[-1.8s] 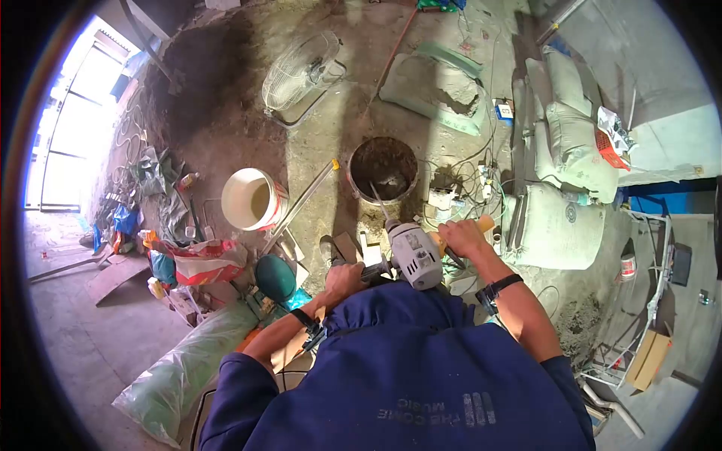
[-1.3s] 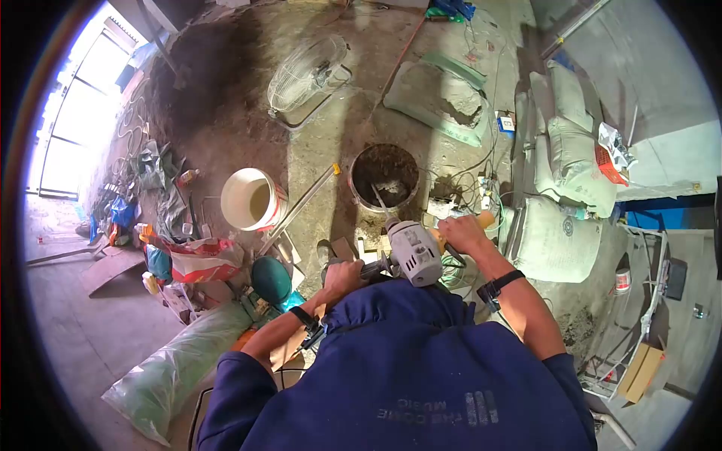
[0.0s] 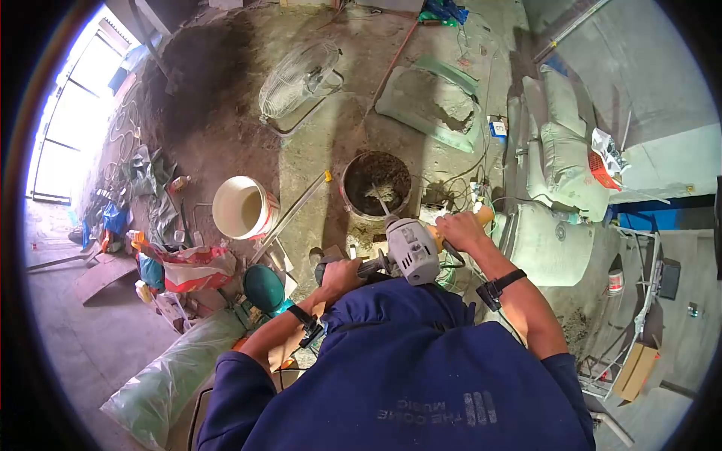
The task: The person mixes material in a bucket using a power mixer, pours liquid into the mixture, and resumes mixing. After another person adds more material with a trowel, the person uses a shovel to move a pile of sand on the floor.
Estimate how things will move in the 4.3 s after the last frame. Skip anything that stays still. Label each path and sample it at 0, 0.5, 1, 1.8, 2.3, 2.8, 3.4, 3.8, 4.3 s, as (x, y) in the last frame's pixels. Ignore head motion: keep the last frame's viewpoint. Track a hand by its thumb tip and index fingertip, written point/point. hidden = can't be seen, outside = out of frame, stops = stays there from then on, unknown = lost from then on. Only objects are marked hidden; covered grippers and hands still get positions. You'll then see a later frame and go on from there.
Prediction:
grey power mixer with orange handle: (411, 247) (414, 246) (417, 250) (417, 261) (417, 271) (434, 268) (405, 207) (376, 175) (361, 162)
left hand: (364, 278)/(358, 269) (369, 276)/(363, 268) (372, 278)/(365, 271) (371, 288)/(366, 280) (373, 299)/(367, 291) (394, 301)/(384, 295) (362, 247)/(351, 240) (334, 220)/(327, 217) (324, 212)/(317, 210)
right hand: (446, 229)/(446, 227) (449, 229)/(450, 225) (455, 235)/(454, 232) (456, 248)/(455, 244) (454, 255)/(454, 252) (465, 250)/(466, 248) (438, 183)/(439, 183) (407, 144)/(408, 145) (388, 127)/(390, 127)

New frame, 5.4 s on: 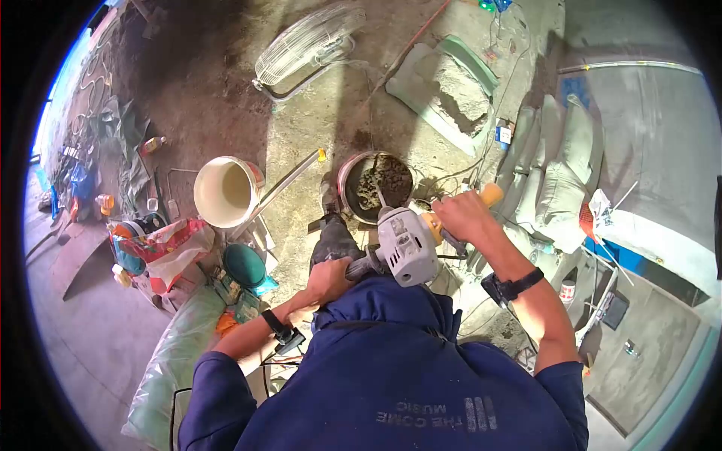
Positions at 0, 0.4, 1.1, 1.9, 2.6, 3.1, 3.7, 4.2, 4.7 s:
grey power mixer with orange handle: (405, 242) (409, 245) (416, 253) (420, 265) (424, 279) (429, 294) (430, 289) (439, 284) (443, 275)
left hand: (358, 280)/(349, 269) (362, 279)/(352, 267) (370, 278)/(359, 270) (372, 288)/(364, 282) (382, 307)/(373, 296) (389, 323)/(379, 310) (392, 319)/(380, 308) (398, 310)/(388, 298) (392, 296)/(386, 281)
right hand: (446, 215)/(447, 212) (452, 220)/(452, 218) (461, 236)/(459, 232) (464, 252)/(462, 248) (465, 264)/(463, 261) (466, 279)/(464, 277) (465, 271)/(464, 268) (475, 268)/(474, 264) (479, 264)/(477, 258)

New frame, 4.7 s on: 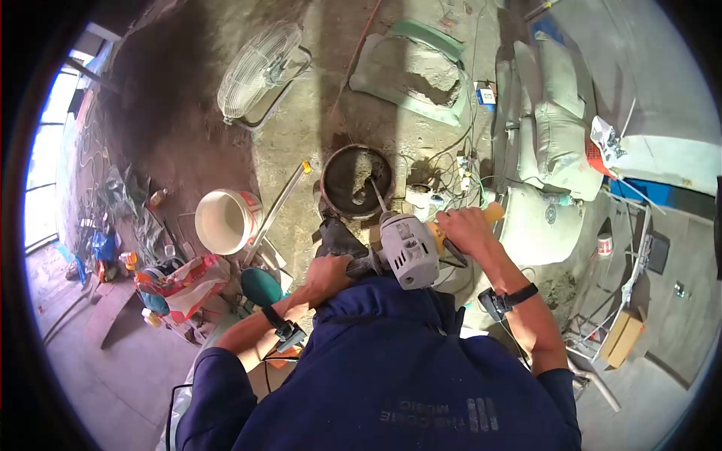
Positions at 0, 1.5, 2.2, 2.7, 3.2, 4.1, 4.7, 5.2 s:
grey power mixer with orange handle: (407, 247) (365, 234) (370, 230) (376, 224) (382, 220) (389, 230) (391, 237) (393, 243)
left hand: (354, 280)/(348, 266) (306, 265)/(301, 254) (317, 272)/(311, 258) (322, 265)/(318, 250) (326, 257)/(324, 242) (337, 263)/(333, 250) (343, 269)/(338, 261) (345, 280)/(341, 265)
right hand: (449, 225)/(446, 219) (409, 212)/(408, 206) (410, 199)/(410, 196) (417, 191)/(416, 188) (425, 189)/(424, 186) (434, 206)/(434, 203) (435, 211)/(434, 208) (437, 218)/(435, 215)

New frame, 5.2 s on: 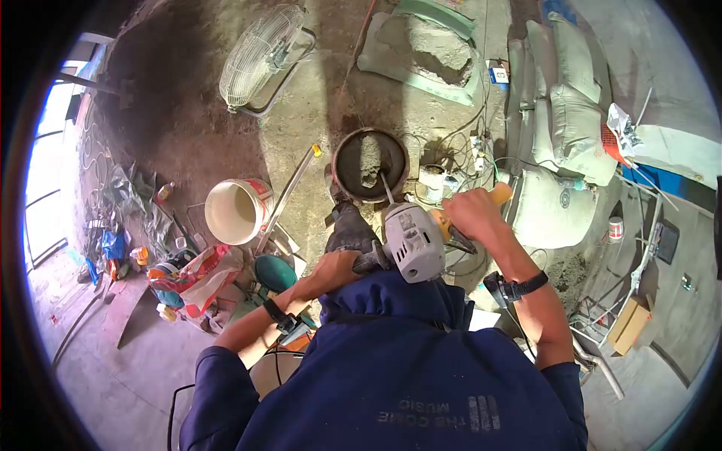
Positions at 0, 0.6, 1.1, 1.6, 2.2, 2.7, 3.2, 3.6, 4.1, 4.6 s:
grey power mixer with orange handle: (413, 239) (411, 242) (407, 241) (398, 230) (392, 220) (392, 218) (398, 219) (404, 221) (411, 232) (414, 240)
left hand: (364, 277)/(359, 260) (367, 282)/(358, 267) (365, 283)/(356, 269) (356, 277)/(346, 263) (349, 270)/(337, 256) (347, 265)/(336, 251) (350, 262)/(339, 248) (353, 261)/(343, 247) (360, 267)/(354, 250) (368, 275)/(359, 259)
right hand: (457, 213)/(455, 211) (452, 214)/(451, 212) (444, 207)/(443, 205) (431, 190)/(431, 188) (426, 182)/(425, 177) (432, 182)/(433, 181) (439, 186)/(441, 183) (448, 191)/(448, 188) (458, 207)/(456, 204) (459, 216)/(458, 214)

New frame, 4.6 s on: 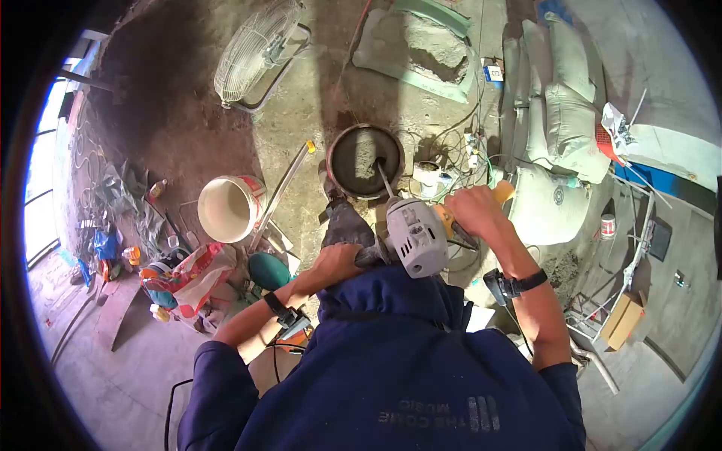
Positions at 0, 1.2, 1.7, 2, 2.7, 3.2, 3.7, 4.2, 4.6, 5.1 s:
grey power mixer with orange handle: (415, 235) (409, 228) (406, 223) (406, 222) (421, 229) (419, 217) (400, 188) (361, 171) (360, 204) (344, 234)
left hand: (368, 271)/(359, 254) (379, 262)/(369, 253) (363, 245)/(358, 236) (361, 239)/(359, 232) (379, 244)/(375, 238) (372, 236)/(369, 229) (354, 222)/(349, 214) (328, 222)/(323, 216) (315, 231)/(310, 223) (295, 216)/(296, 214)
right hand: (460, 210)/(459, 209) (443, 208)/(443, 208) (440, 207)/(440, 207) (441, 206)/(440, 205) (450, 222)/(447, 218) (446, 208)/(443, 204) (430, 169)/(432, 169) (389, 140)/(392, 140) (398, 188)/(400, 187) (377, 255)/(382, 248)

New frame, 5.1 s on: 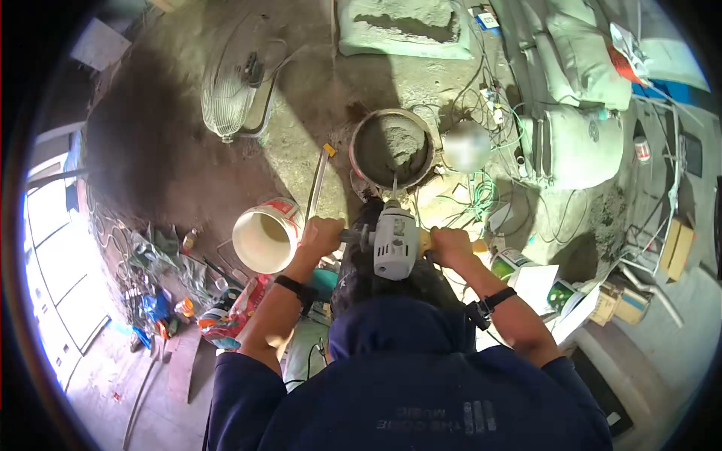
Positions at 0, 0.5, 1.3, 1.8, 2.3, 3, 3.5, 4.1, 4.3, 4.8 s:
grey power mixer with orange handle: (395, 239) (400, 269) (404, 282) (405, 288) (412, 293) (425, 292) (438, 289) (460, 282) (463, 283) (465, 288)
left hand: (337, 235)/(337, 232) (352, 264)/(353, 261) (363, 288)/(363, 285) (366, 296)/(364, 291) (373, 300)/(372, 296) (387, 305)/(385, 299) (402, 308)/(400, 301) (425, 308)/(421, 297) (429, 311)/(425, 298) (433, 318)/(429, 303)
right hand: (436, 251)/(439, 242) (432, 279)/(435, 269) (436, 282)/(437, 277) (436, 291)/(437, 286) (442, 295)/(442, 289) (453, 293)/(453, 285) (464, 283)/(463, 279) (484, 273)/(482, 268) stops

